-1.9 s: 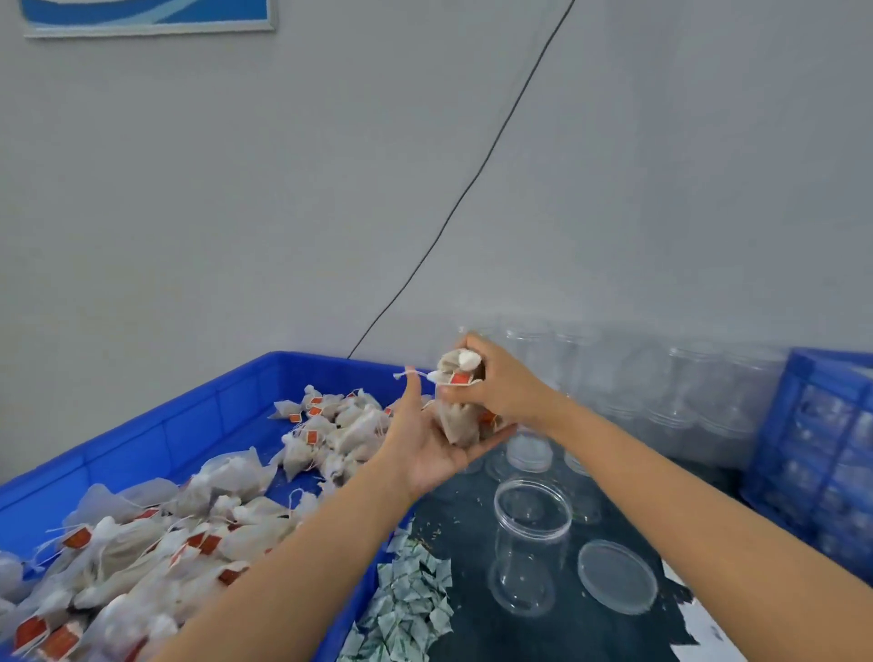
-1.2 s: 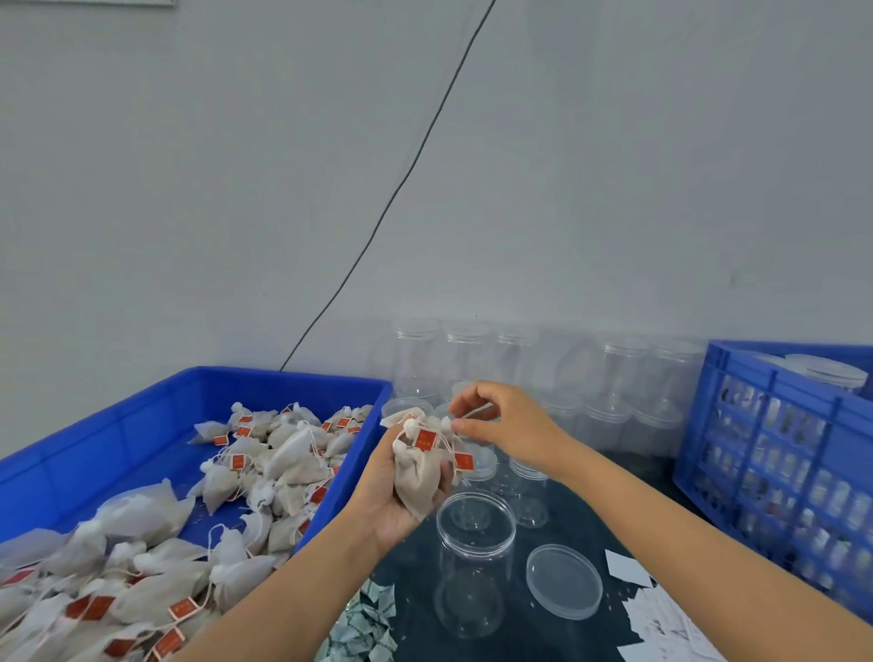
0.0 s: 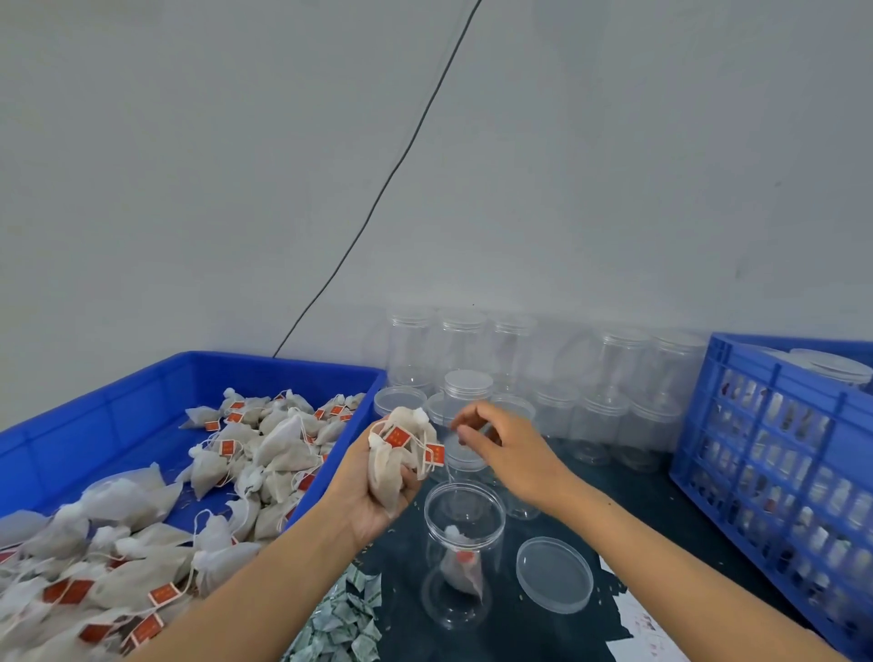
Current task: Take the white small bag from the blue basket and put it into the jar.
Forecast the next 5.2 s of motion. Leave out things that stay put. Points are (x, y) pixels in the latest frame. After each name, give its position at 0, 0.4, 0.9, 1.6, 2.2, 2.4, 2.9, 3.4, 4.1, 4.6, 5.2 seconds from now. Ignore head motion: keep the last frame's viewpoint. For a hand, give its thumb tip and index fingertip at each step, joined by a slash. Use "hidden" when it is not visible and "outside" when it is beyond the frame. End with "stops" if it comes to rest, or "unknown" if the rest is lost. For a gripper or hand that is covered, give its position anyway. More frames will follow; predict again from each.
bunch of white tea bags: (398, 455) (405, 463) (408, 464) (406, 475) (387, 471) (395, 470) (393, 454) (406, 449) (462, 525) (461, 543) (453, 550)
white tea bag with red tag: hidden (438, 436) (455, 378) (457, 595) (457, 595) (457, 595) (457, 595) (457, 595) hidden hidden hidden
white tea bag with red tag: hidden hidden hidden (443, 446) (473, 502) (464, 556) (464, 556) hidden hidden hidden hidden
white tea bag with red tag: hidden hidden hidden hidden hidden hidden (440, 462) (460, 564) (460, 564) hidden hidden
left hand: (398, 418)/(417, 427) (410, 422)/(438, 433) (418, 417)/(445, 430) (431, 453)/(440, 445) (392, 431)/(422, 429) (394, 432)/(414, 430) (380, 426)/(392, 426) (415, 462)/(420, 429) (387, 460)/(407, 445) (368, 552)/(391, 535) (367, 587)/(374, 570)
right hand: (454, 428)/(449, 427) (422, 424)/(426, 425) (464, 362)/(462, 369) (417, 429)/(429, 432) (457, 470)/(456, 464) (422, 419)/(427, 419) (439, 451)/(440, 439) (455, 452)/(452, 446) (462, 512)/(452, 516) (462, 504)/(444, 515) (466, 520)/(466, 535)

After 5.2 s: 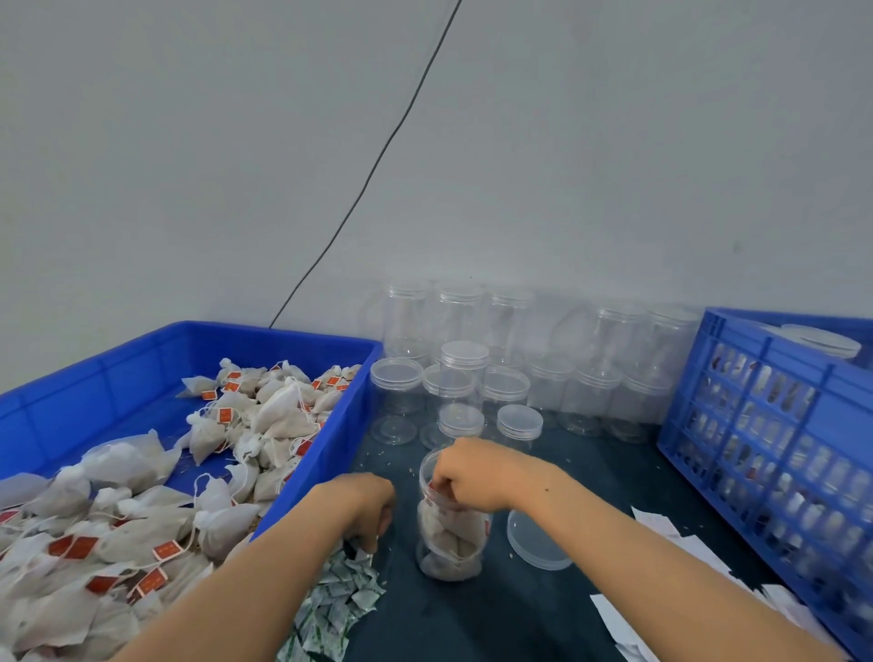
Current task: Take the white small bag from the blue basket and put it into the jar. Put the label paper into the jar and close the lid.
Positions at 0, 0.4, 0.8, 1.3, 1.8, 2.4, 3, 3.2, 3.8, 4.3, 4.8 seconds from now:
clear plastic jar: (453, 524) (453, 524) (453, 524) (453, 524) (460, 517) (460, 523) (458, 528) (458, 530) (460, 514) (458, 501) (470, 452)
clear round jar lid: (536, 542) (536, 542) (536, 542) (536, 542) (536, 542) (536, 542) (536, 542) (536, 542) (542, 535) (532, 487) (532, 435)
small green desiccant packet: hidden (448, 432) (449, 456) (451, 486) (458, 487) (459, 496) hidden hidden hidden hidden hidden
white paper label: hidden (612, 526) (612, 526) (612, 526) (547, 502) (460, 469) (470, 492) (469, 493) (465, 496) (468, 490) (481, 447)
left hand: (367, 546)/(374, 531) (442, 424)/(423, 419) (473, 452)/(465, 410) (465, 452)/(464, 433) (486, 495)/(456, 420) (489, 523)/(455, 413) (489, 522)/(468, 432) (487, 524)/(465, 431) (477, 518)/(447, 443) (476, 532)/(464, 464) (495, 490)/(470, 403)
right hand: (464, 483)/(463, 497) (519, 429)/(483, 440) (570, 441)/(539, 445) (609, 504)/(590, 505) (612, 505)/(610, 501) (462, 451)/(463, 445) (483, 455)/(461, 464) (479, 484)/(462, 494) (520, 520)/(548, 479) (520, 526)/(519, 442) (492, 473)/(512, 389)

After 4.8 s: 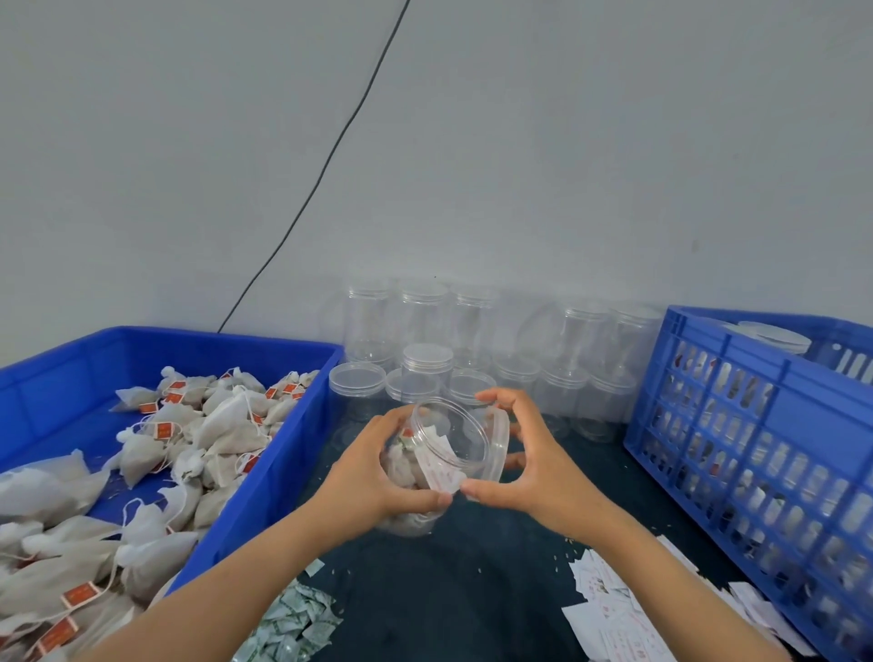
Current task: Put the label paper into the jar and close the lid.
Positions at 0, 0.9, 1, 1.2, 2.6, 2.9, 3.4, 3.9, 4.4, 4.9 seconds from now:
clear plastic jar: (430, 463) (424, 431) (425, 440) (416, 468) (417, 450) (423, 448) (457, 424) (680, 313) (836, 301) (802, 363)
clear round jar lid: (492, 445) (489, 391) (481, 404) (460, 418) (469, 405) (475, 402) (491, 360) (707, 252) (855, 254) (804, 348)
white paper label: (438, 460) (430, 464) (429, 464) (427, 465) (449, 464) (450, 461) (475, 410) (691, 291) (826, 300) hidden
left hand: (455, 504)/(430, 410) (403, 402)/(438, 415) (402, 403)/(441, 442) (410, 413)/(449, 491) (402, 412)/(430, 444) (402, 409)/(423, 435) (410, 403)/(477, 438) (647, 331)/(635, 263) (815, 251)/(805, 232) (791, 324)/(752, 362)
right hand: (452, 486)/(473, 394) (446, 399)/(460, 333) (437, 418)/(443, 344) (429, 434)/(410, 373) (451, 400)/(451, 363) (460, 391)/(458, 377) (442, 428)/(463, 402) (652, 318)/(677, 289) (794, 314)/(849, 277) (783, 345)/(767, 359)

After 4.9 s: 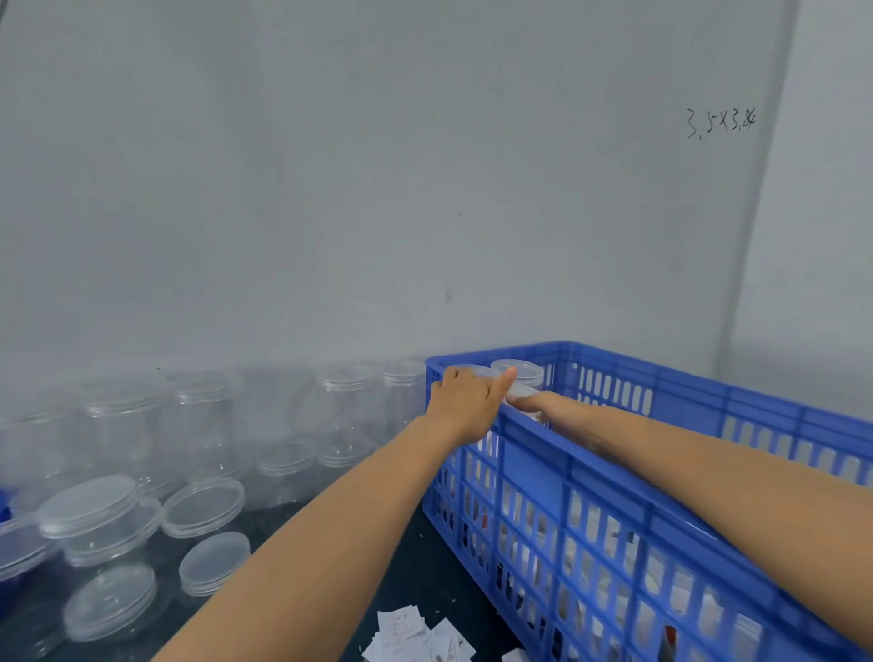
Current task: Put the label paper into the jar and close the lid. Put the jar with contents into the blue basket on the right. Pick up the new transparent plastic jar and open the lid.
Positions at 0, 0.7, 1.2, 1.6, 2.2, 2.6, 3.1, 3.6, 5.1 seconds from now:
clear plastic jar: (346, 405) (346, 405) (346, 405) (347, 403) (269, 472) outside outside outside outside
clear round jar lid: (345, 374) (345, 374) (345, 374) (347, 375) (266, 417) (204, 587) outside outside outside
left hand: (504, 370)/(488, 409) (375, 417)/(374, 403) (325, 438)/(302, 413) (346, 445)/(315, 404) (304, 485)/(253, 445) outside/(176, 605) outside outside outside
right hand: (505, 391)/(505, 401) (441, 383)/(422, 368) (367, 429)/(371, 422) (353, 442)/(365, 419) (305, 522)/(304, 458) (238, 554)/(252, 545) outside outside outside/(102, 623)

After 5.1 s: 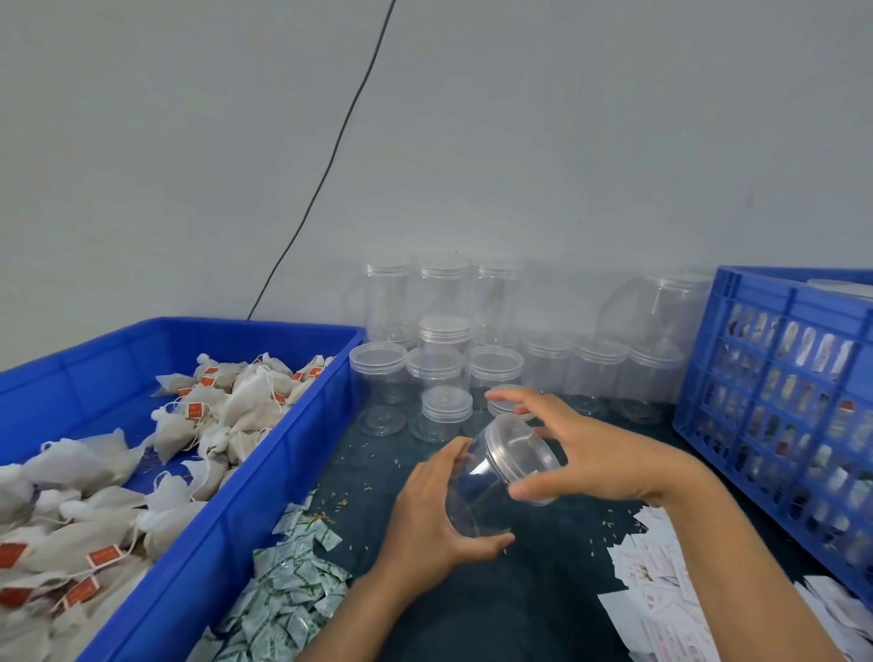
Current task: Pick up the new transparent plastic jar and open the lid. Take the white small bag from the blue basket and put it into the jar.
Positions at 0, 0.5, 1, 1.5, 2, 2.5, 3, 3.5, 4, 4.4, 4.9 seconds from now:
clear plastic jar: (488, 486) (489, 486) (493, 488) (464, 489) (460, 498) (461, 511) stops
clear round jar lid: (522, 457) (524, 460) (529, 465) (567, 485) (567, 522) (552, 531) stops
bunch of white tea bags: hidden hidden hidden hidden hidden hidden hidden (47, 589) (30, 576) (7, 580) (87, 413)
left hand: (515, 547)/(480, 444) (516, 543)/(480, 441) (512, 548)/(481, 443) (486, 529)/(452, 453) (493, 545)/(448, 471) (422, 417)/(412, 405) (383, 427)/(374, 435) (51, 614)/(77, 553) outside/(52, 588) outside/(3, 562) (87, 410)/(107, 408)
right hand: (494, 477)/(485, 394) (482, 469)/(493, 408) (549, 513)/(477, 423) (548, 513)/(566, 454) (570, 561)/(571, 501) (516, 422)/(516, 422) (415, 445)/(398, 454) (119, 487)/(64, 517) (108, 546)/(106, 557) (61, 523)/(103, 518) (122, 397)/(128, 404)

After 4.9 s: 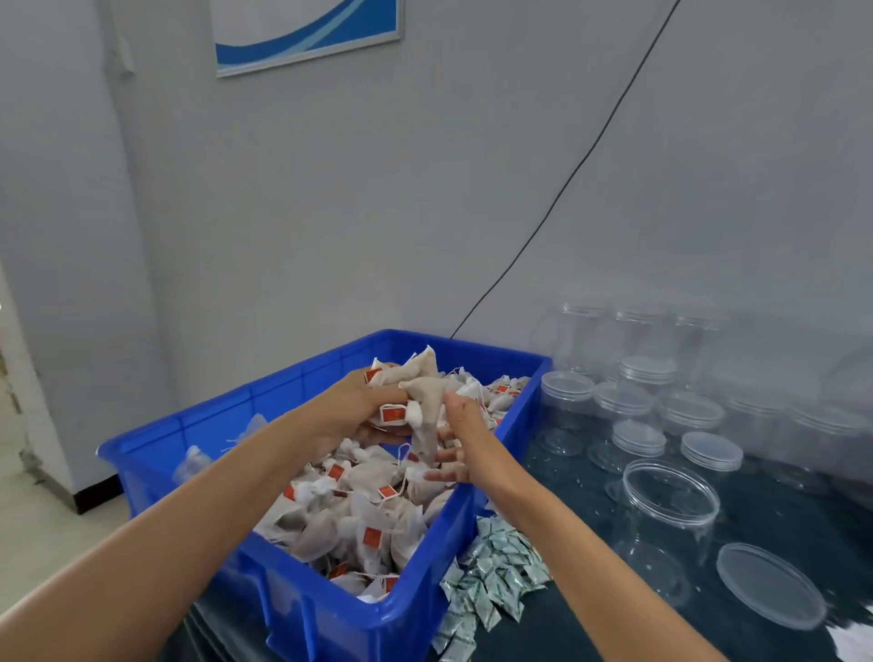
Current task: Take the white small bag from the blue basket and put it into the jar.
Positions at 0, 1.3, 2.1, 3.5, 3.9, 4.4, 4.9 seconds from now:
bunch of white tea bags: (413, 393) (655, 425) (626, 417) (617, 421) (621, 433) (606, 424) (617, 426)
white tea bag with red tag: hidden hidden (711, 445) (668, 559) stops
white tea bag with red tag: hidden hidden hidden (657, 508) (655, 535) stops
white tea bag with red tag: hidden hidden hidden hidden (669, 452) (690, 454) (677, 467)
left hand: (417, 391)/(422, 392) (668, 415)/(668, 415) (637, 401)/(632, 401) (640, 404)/(635, 403) (658, 425)/(658, 425) (638, 420)/(635, 408) (651, 427)/(636, 413)
right hand: (450, 387)/(433, 392) (687, 404)/(652, 409) (677, 446)/(704, 433) (666, 447)/(671, 443) (644, 456)/(646, 425) (692, 432)/(699, 430) (673, 443)/(679, 438)

